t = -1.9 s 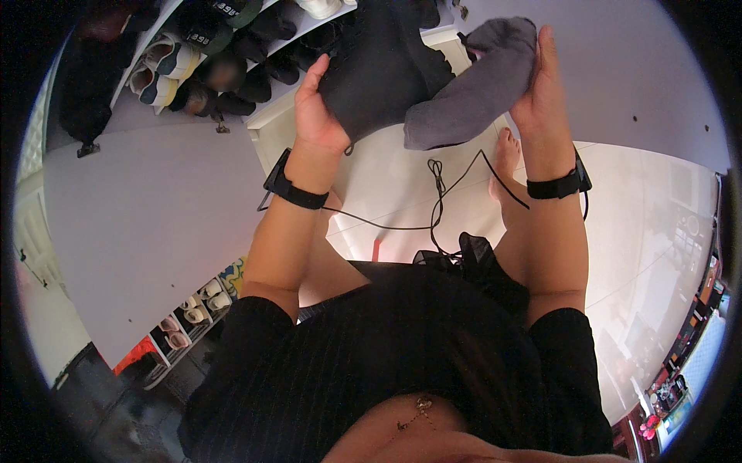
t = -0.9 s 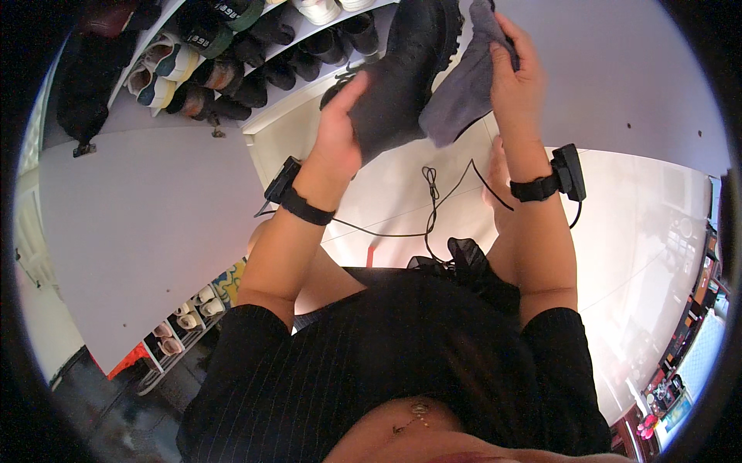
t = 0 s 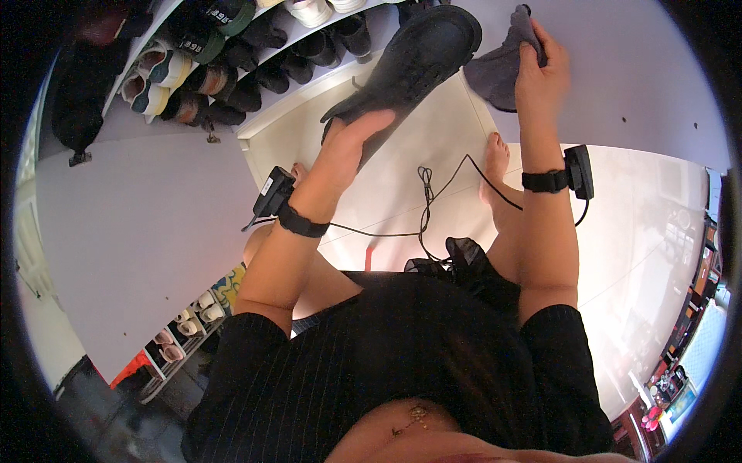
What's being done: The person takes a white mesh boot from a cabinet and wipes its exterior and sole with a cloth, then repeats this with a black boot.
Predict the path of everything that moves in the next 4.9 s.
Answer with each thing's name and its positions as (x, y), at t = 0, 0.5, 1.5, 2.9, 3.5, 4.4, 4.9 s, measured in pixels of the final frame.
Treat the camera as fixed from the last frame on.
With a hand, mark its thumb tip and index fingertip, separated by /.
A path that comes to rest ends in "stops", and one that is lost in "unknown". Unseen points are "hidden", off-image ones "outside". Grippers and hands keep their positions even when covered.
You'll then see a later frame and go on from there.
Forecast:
black lace-up boot: (406, 72) (365, 86) (371, 92) (370, 72) (378, 97) (340, 72) (387, 136)
gray and pink cloth: (501, 67) (452, 68) (454, 104) (437, 80) (420, 43) (357, 127) (392, 78)
left hand: (385, 116)/(399, 108) (374, 133)/(380, 114) (396, 144)/(388, 114) (384, 131)/(382, 115) (358, 99)/(386, 92) (291, 71)/(322, 53) (338, 79)/(385, 62)
right hand: (524, 46)/(525, 22) (467, 63)/(449, 34) (477, 64)/(462, 40) (468, 56)/(467, 22) (435, 72)/(422, 36) (378, 146)/(353, 115) (460, 43)/(451, 25)

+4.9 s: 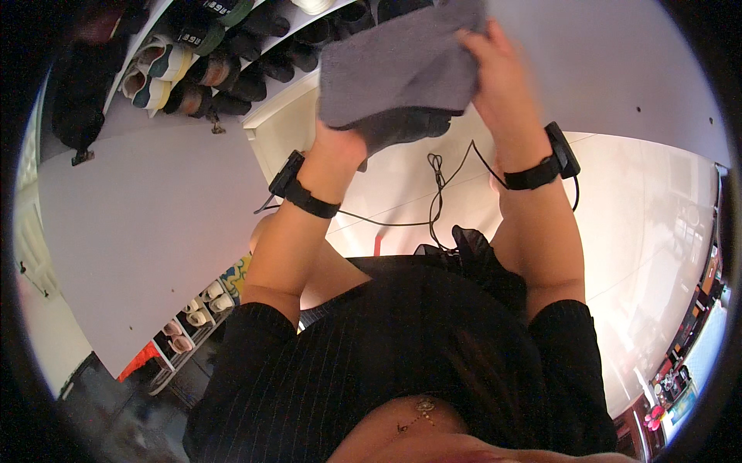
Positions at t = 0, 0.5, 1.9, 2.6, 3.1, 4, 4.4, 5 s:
black lace-up boot: (397, 123) (394, 42) (364, 64) (382, 37) (377, 68) (366, 68) (368, 62) (358, 91)
gray and pink cloth: (400, 64) (343, 130) (452, 65) (376, 77) (429, 31) (427, 44) (428, 54) (405, 49)
left hand: (345, 65)/(393, 47) (322, 67)/(365, 66) (308, 66)/(365, 38) (331, 73)/(385, 55) (296, 52)/(384, 38) (275, 55)/(347, 27) (375, 71)/(398, 68) (430, 136)/(391, 128)
right hand: (470, 28)/(460, 10) (367, 127)/(356, 94) (468, 47)/(457, 41) (392, 97)/(407, 61) (446, 47)/(461, 14) (442, 43)/(455, 35) (434, 48)/(438, 44) (427, 46)/(438, 27)

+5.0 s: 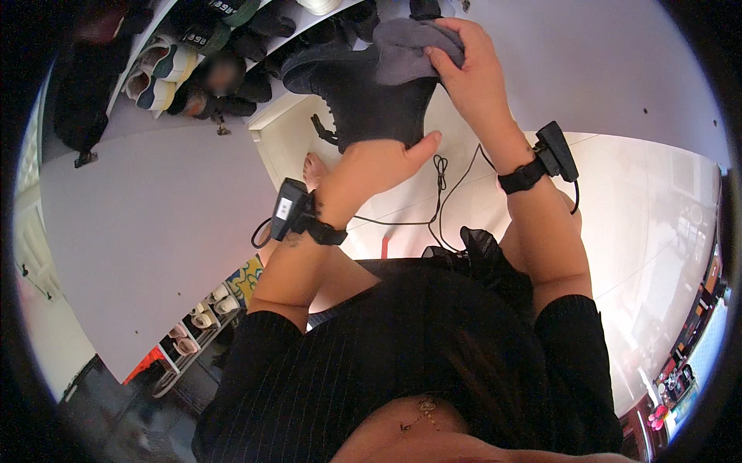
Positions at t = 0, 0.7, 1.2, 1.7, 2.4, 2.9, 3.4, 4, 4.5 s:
black lace-up boot: (365, 93) (360, 73) (387, 90) (376, 44) (364, 59) (361, 52) (379, 76) (370, 128) (370, 142)
gray and pink cloth: (412, 50) (443, 73) (431, 66) (387, 77) (384, 112) (407, 76) (444, 82) (472, 79) (466, 85)
left hand: (439, 138)/(399, 129) (429, 125)/(387, 141) (353, 62)/(390, 67) (314, 50)/(359, 47) (269, 56)/(299, 40) (308, 57)/(350, 43) (334, 60)/(356, 60) (381, 148)/(365, 151) (370, 109)/(366, 109)
right hand: (434, 47)/(445, 27) (453, 77)/(458, 58) (432, 59)/(441, 43) (409, 78)/(414, 49) (400, 126)/(401, 94) (424, 76)/(435, 56) (455, 83)/(463, 66) (484, 79)/(495, 66) (484, 89)/(489, 72)

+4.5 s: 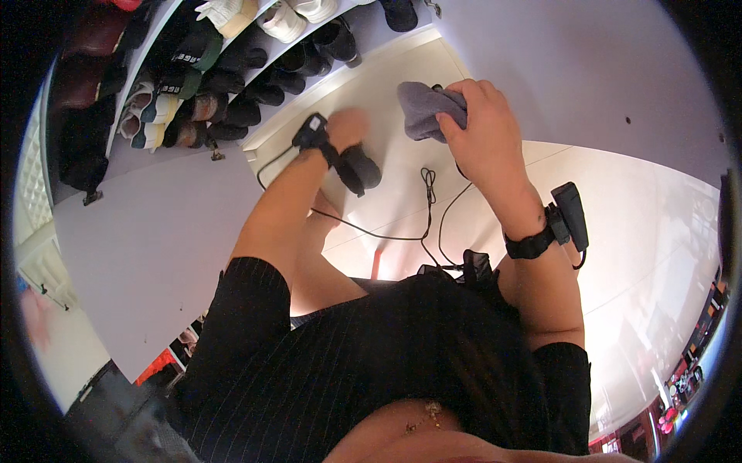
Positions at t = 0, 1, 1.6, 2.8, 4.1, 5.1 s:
gray and pink cloth: (429, 111) (447, 120) (452, 104) (474, 59) (345, 119) (393, 110)
black lace-up boot: (399, 14) (411, 7) (402, 66) (406, 86) (322, 144) (335, 138)
left hand: (360, 126)/(356, 126) (405, 23)/(407, 14) (403, 115)/(403, 114) (371, 77)/(395, 80) (380, 168)/(372, 165) (385, 164)/(388, 151)
right hand: (449, 114)/(455, 95) (460, 129)/(468, 106) (466, 110)/(477, 90) (485, 67)/(495, 42) (374, 111)/(357, 91) (407, 92)/(398, 75)

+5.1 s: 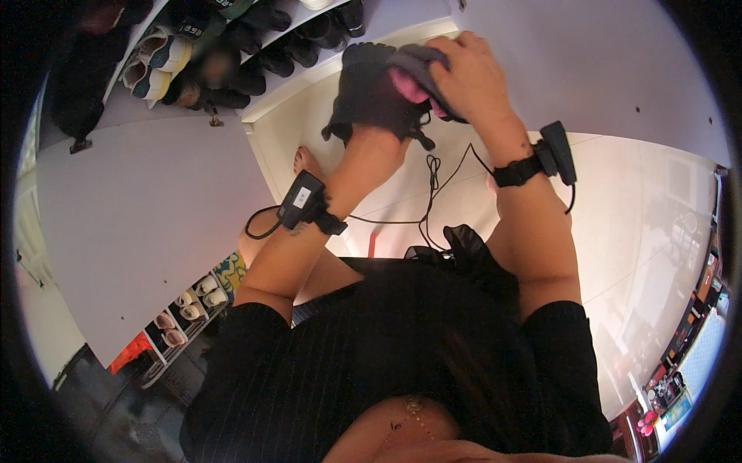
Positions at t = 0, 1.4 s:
gray and pink cloth: (420, 79) (378, 79)
black lace-up boot: (371, 90) (366, 39)
left hand: (404, 132)/(408, 120) (312, 56)/(350, 42)
right hand: (436, 63)/(427, 47) (406, 94)/(409, 70)

